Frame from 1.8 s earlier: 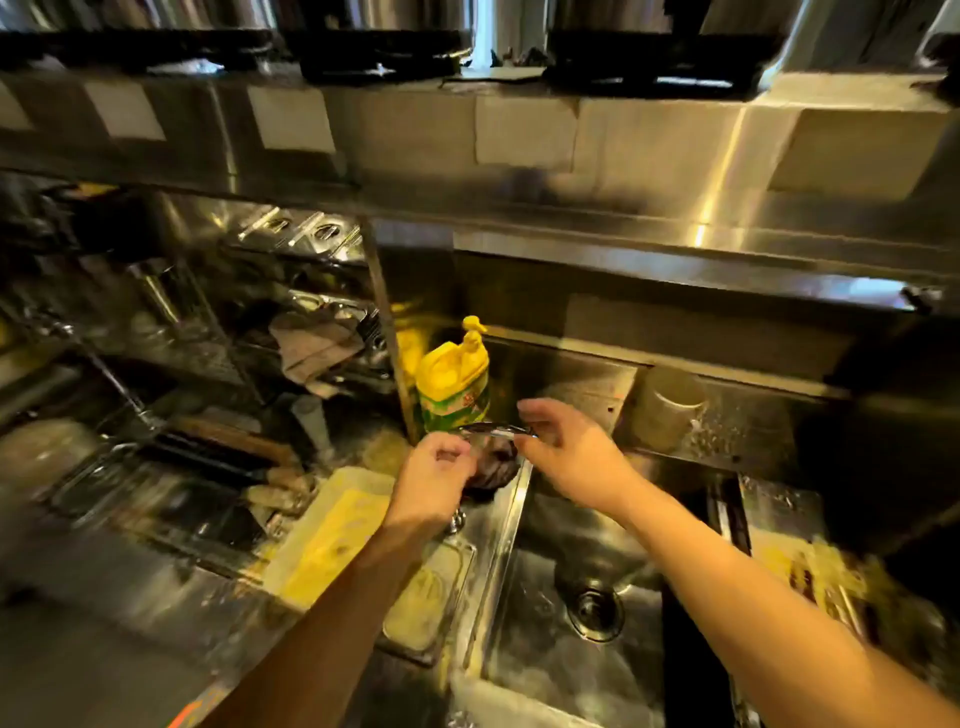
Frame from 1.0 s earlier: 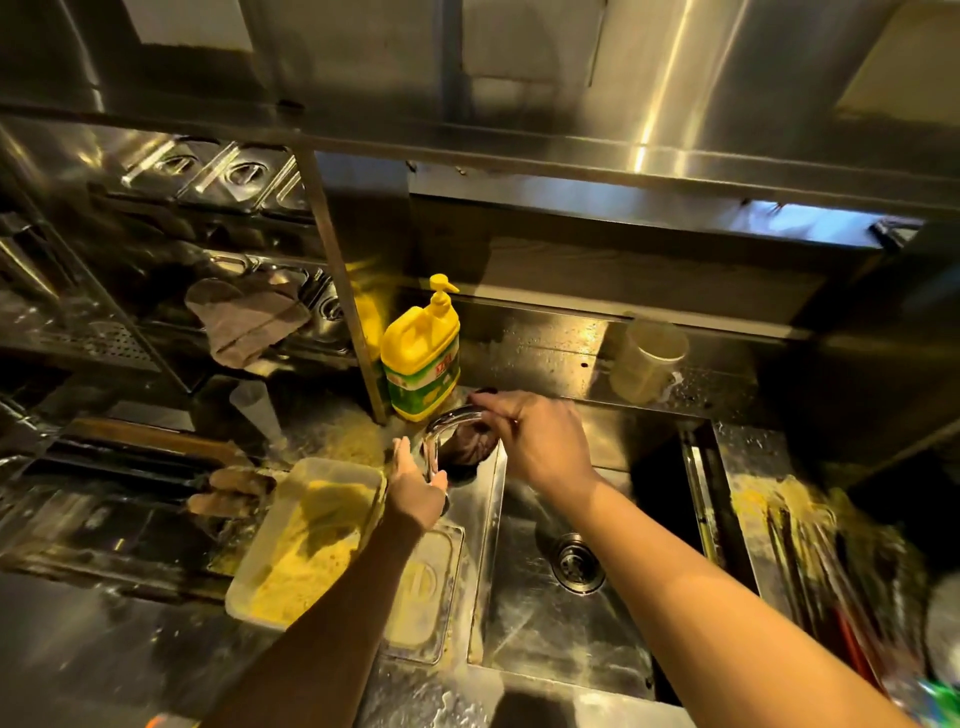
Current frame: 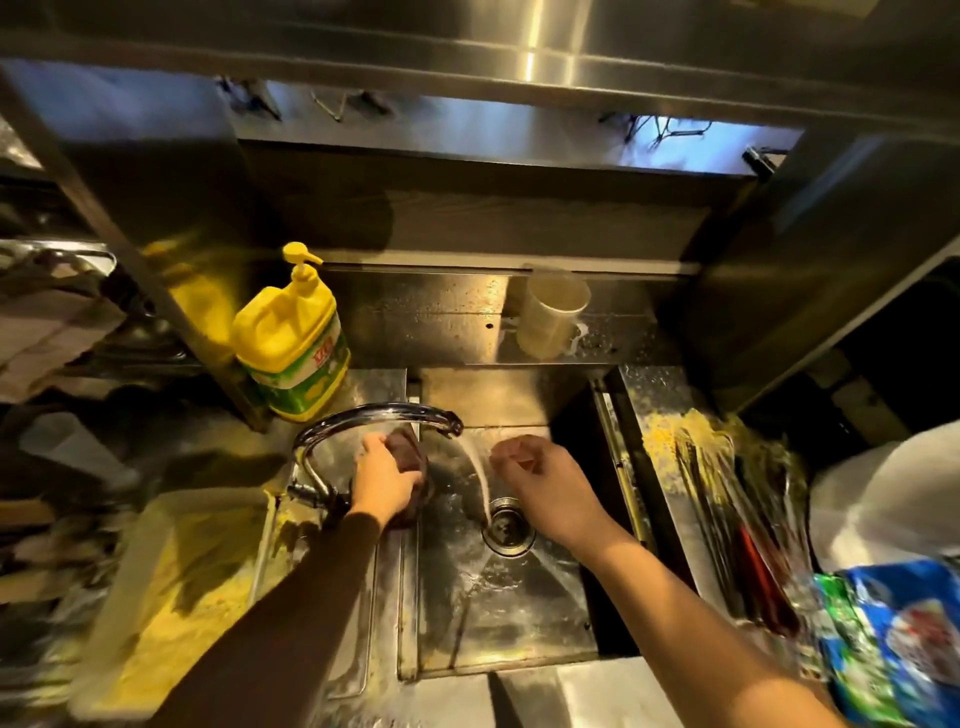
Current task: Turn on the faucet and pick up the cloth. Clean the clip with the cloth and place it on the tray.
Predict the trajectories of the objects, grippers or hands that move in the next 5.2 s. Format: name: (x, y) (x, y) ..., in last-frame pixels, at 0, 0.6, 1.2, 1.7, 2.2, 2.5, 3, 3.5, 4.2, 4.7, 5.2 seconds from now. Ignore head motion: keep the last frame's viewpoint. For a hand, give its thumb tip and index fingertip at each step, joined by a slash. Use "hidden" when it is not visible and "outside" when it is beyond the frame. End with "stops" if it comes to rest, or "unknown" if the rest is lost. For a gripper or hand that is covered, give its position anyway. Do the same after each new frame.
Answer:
dark brown cloth: (405, 465) (558, 570) (695, 570) (698, 550) (606, 558) (533, 555) (514, 500) (530, 502) (523, 512) (499, 501) (511, 498)
clear plastic tongs: (762, 528) (762, 528) (762, 528) (795, 522) (742, 491) (638, 514) (592, 503) (578, 518) (572, 519) (620, 479) (565, 511)
left hand: (418, 475)/(386, 449) (533, 534)/(546, 535) (671, 521)/(675, 521) (684, 528)/(673, 511) (566, 526)/(583, 520) (494, 530)/(517, 516) (491, 481)/(512, 463) (509, 465)/(528, 473) (499, 463)/(515, 470) (489, 503)/(489, 481) (492, 469)/(511, 472)
right hand: (494, 457)/(490, 459) (562, 545)/(564, 511) (779, 543)/(799, 525) (816, 532)/(807, 522) (782, 546)/(762, 534) (677, 598)/(649, 567) (631, 571)/(614, 571) (616, 580)/(605, 586) (606, 564)/(607, 584) (630, 554)/(647, 498) (628, 595)/(595, 541)

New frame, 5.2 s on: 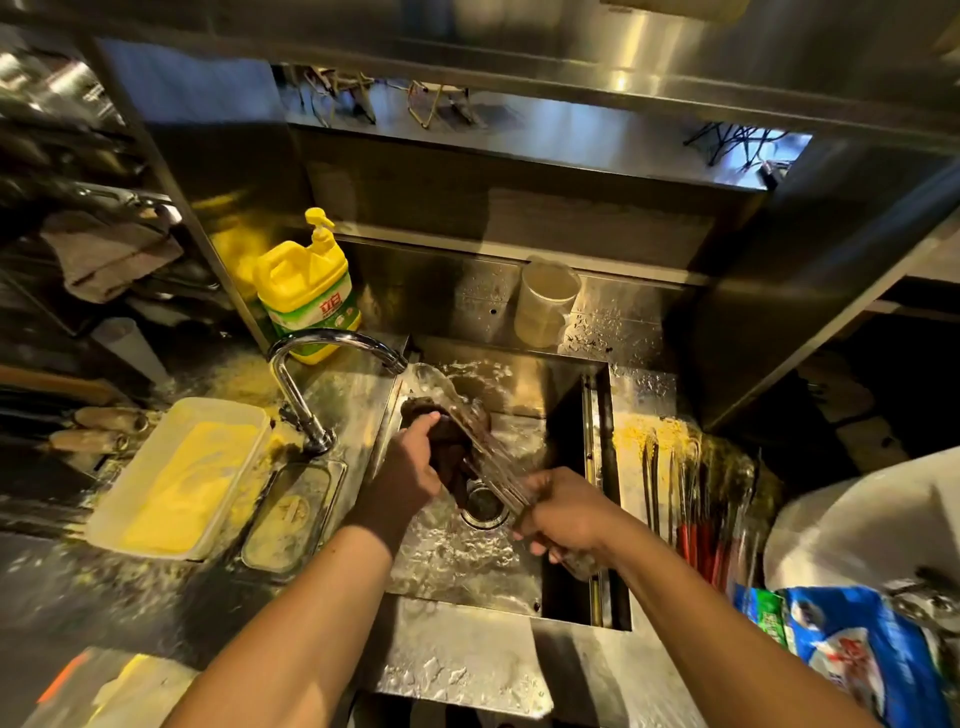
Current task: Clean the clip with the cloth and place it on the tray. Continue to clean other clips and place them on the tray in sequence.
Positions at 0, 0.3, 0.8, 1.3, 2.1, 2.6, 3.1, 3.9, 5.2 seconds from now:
dark brown cloth: (450, 443) (467, 456) (444, 451) (448, 457) (512, 474) outside outside outside (635, 572)
clear plastic tongs: (489, 458) (487, 452) (481, 449) (549, 419) (582, 459) outside hidden hidden hidden
clear plastic tongs: (741, 548) (741, 548) (741, 548) (741, 548) (741, 548) hidden hidden hidden (766, 595)
left hand: (440, 416)/(455, 421) (456, 413)/(477, 423) (445, 409)/(443, 406) (436, 433)/(440, 440) (521, 446)/(525, 450) outside outside outside (643, 536)/(631, 533)
right hand: (521, 535)/(512, 490) (516, 517)/(509, 499) (506, 515)/(500, 499) (567, 464)/(566, 451) (577, 509)/(584, 486) outside unknown

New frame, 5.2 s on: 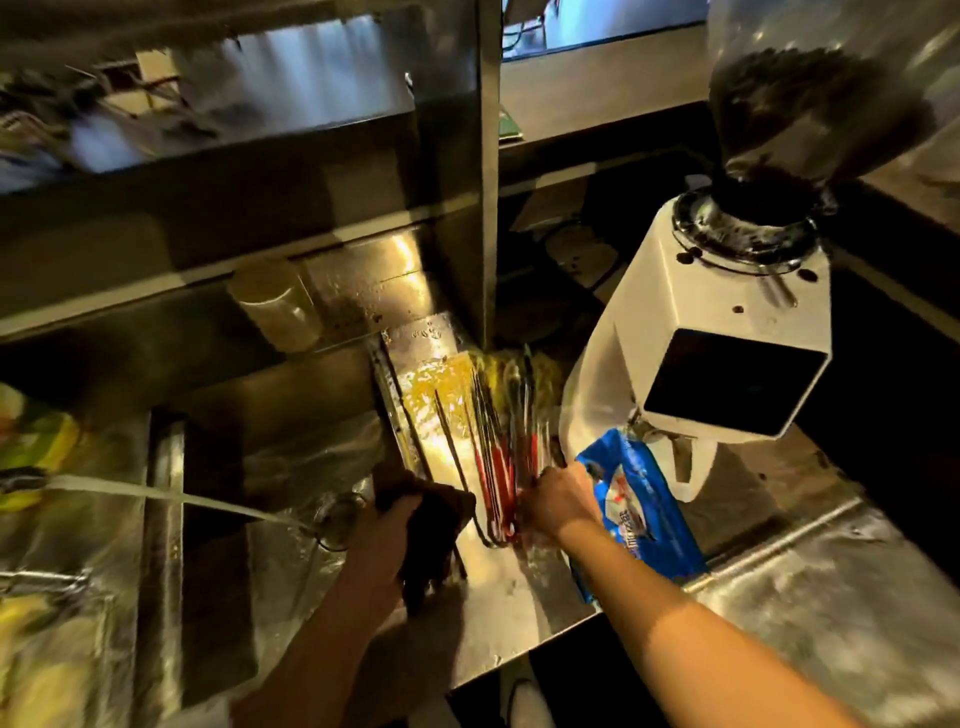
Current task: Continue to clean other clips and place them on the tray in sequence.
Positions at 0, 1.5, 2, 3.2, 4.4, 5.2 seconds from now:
dark brown cloth: (430, 528) (180, 527) (221, 525) (194, 520) (181, 538) (423, 493)
clear plastic tongs: (546, 480) (152, 531) (160, 523) (196, 507) (272, 477) (487, 502)
left hand: (421, 493)/(420, 493) (159, 476)/(187, 486) (196, 481)/(197, 489) (162, 486)/(187, 492) (171, 512)/(169, 516) (429, 464)/(431, 462)
right hand: (533, 484)/(538, 489) (177, 568)/(184, 591) (184, 545)/(180, 568) (249, 558)/(233, 536) (330, 512)/(331, 481) (553, 587)/(517, 498)

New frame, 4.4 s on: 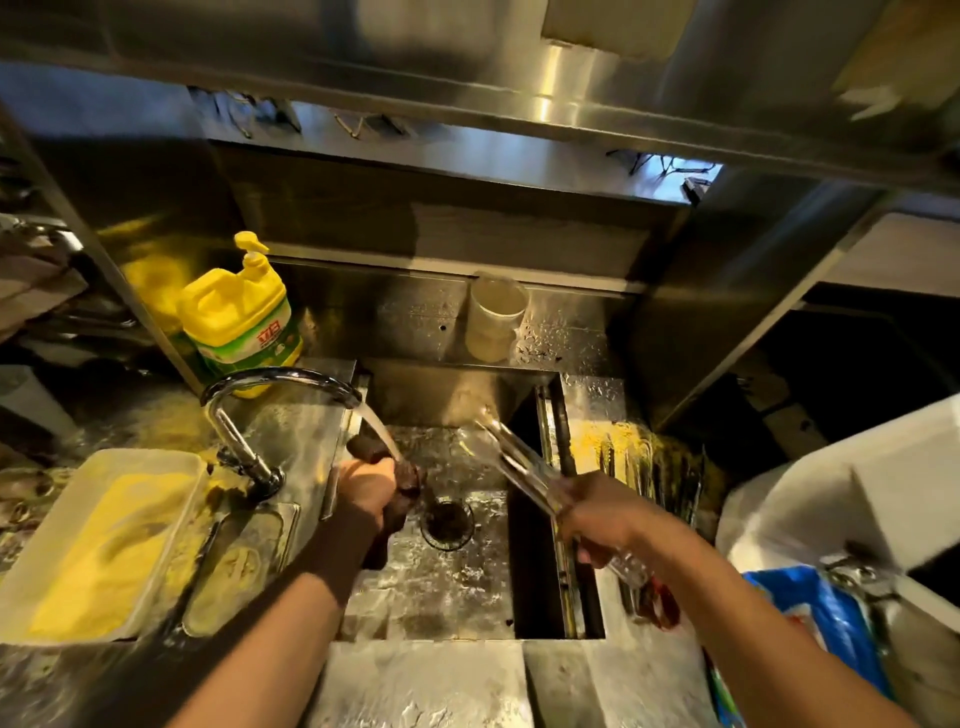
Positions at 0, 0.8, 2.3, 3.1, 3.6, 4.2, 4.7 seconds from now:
dark brown cloth: (394, 488) (655, 555) outside outside (683, 623) (591, 574) (568, 546)
clear plastic tongs: (543, 483) (908, 639) hidden hidden hidden hidden hidden
red-handled metal tongs: (652, 527) (652, 527) (652, 527) (652, 527) (652, 527) (643, 539) (662, 505)
left hand: (392, 462)/(395, 465) (670, 531)/(671, 530) outside outside (695, 586)/(697, 595) (601, 536)/(590, 545) (569, 504)/(561, 511)
right hand: (564, 533)/(553, 502) (849, 716)/(818, 614) unknown

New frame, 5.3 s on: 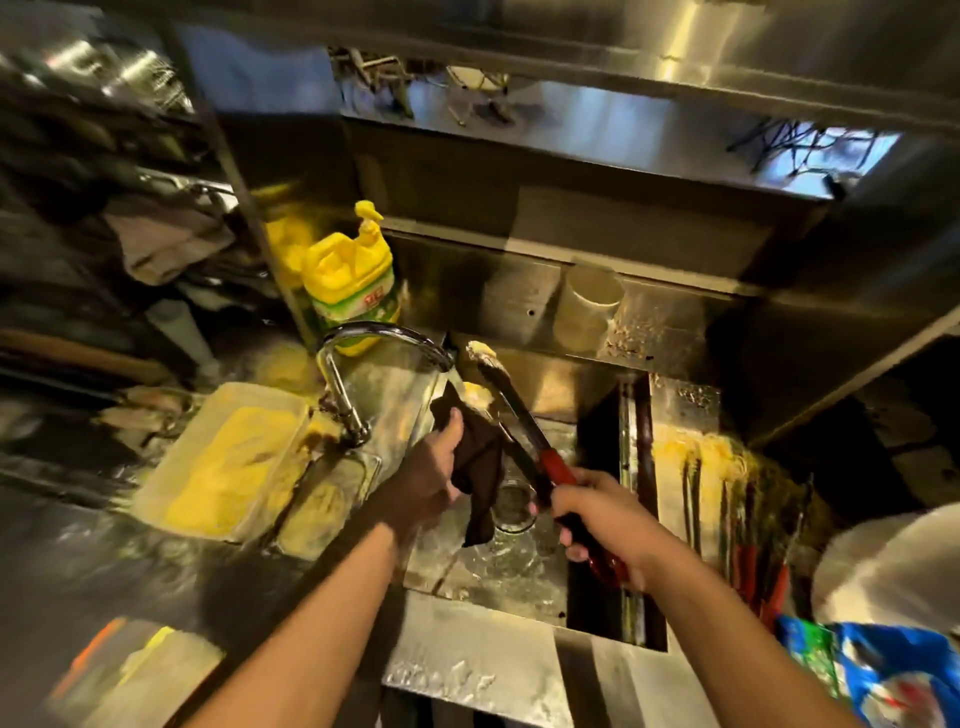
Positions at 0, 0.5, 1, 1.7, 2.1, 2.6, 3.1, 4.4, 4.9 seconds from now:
dark brown cloth: (475, 462) (498, 459) (481, 455) (495, 443) (498, 448) (486, 440) (497, 490) hidden hidden
red-handled metal tongs: (540, 458) (534, 471) (543, 458) (554, 445) (550, 449) (557, 456) (605, 427) hidden hidden
left hand: (456, 412)/(485, 436) (497, 422)/(496, 417) (482, 404)/(481, 403) (488, 395)/(498, 400) (509, 407)/(508, 405) (489, 393)/(489, 387) (500, 451)/(500, 453) unknown
right hand: (546, 513)/(534, 490) (531, 509)/(522, 506) (545, 506)/(541, 504) (561, 495)/(551, 478) (552, 497)/(547, 485) (564, 510)/(558, 490) (637, 472)/(624, 426) unknown

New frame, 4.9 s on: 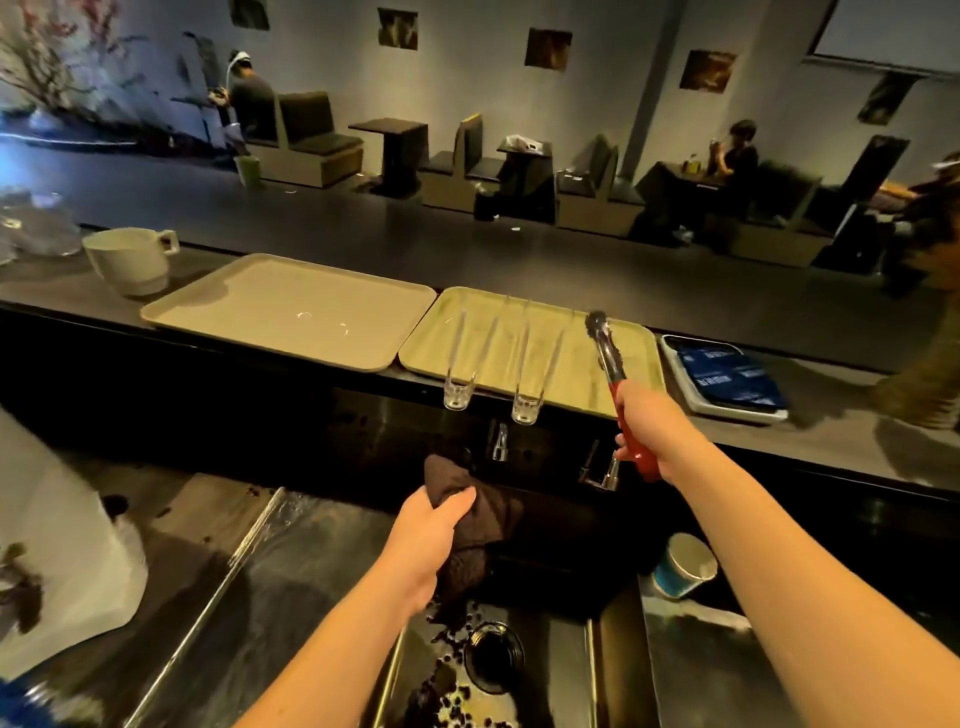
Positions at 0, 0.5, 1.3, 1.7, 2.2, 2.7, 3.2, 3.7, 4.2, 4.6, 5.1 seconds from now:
dark brown cloth: (473, 515) (451, 501) (264, 605) outside outside outside outside hidden outside outside hidden
red-handled metal tongs: (619, 393) (581, 374) (547, 388) hidden hidden hidden hidden hidden hidden hidden hidden
left hand: (470, 489)/(473, 485) (448, 480)/(453, 478) (256, 559)/(261, 560) outside outside outside outside unknown
right hand: (619, 395)/(610, 414) (563, 382)/(596, 382) (327, 475)/(328, 485) outside outside outside outside unknown

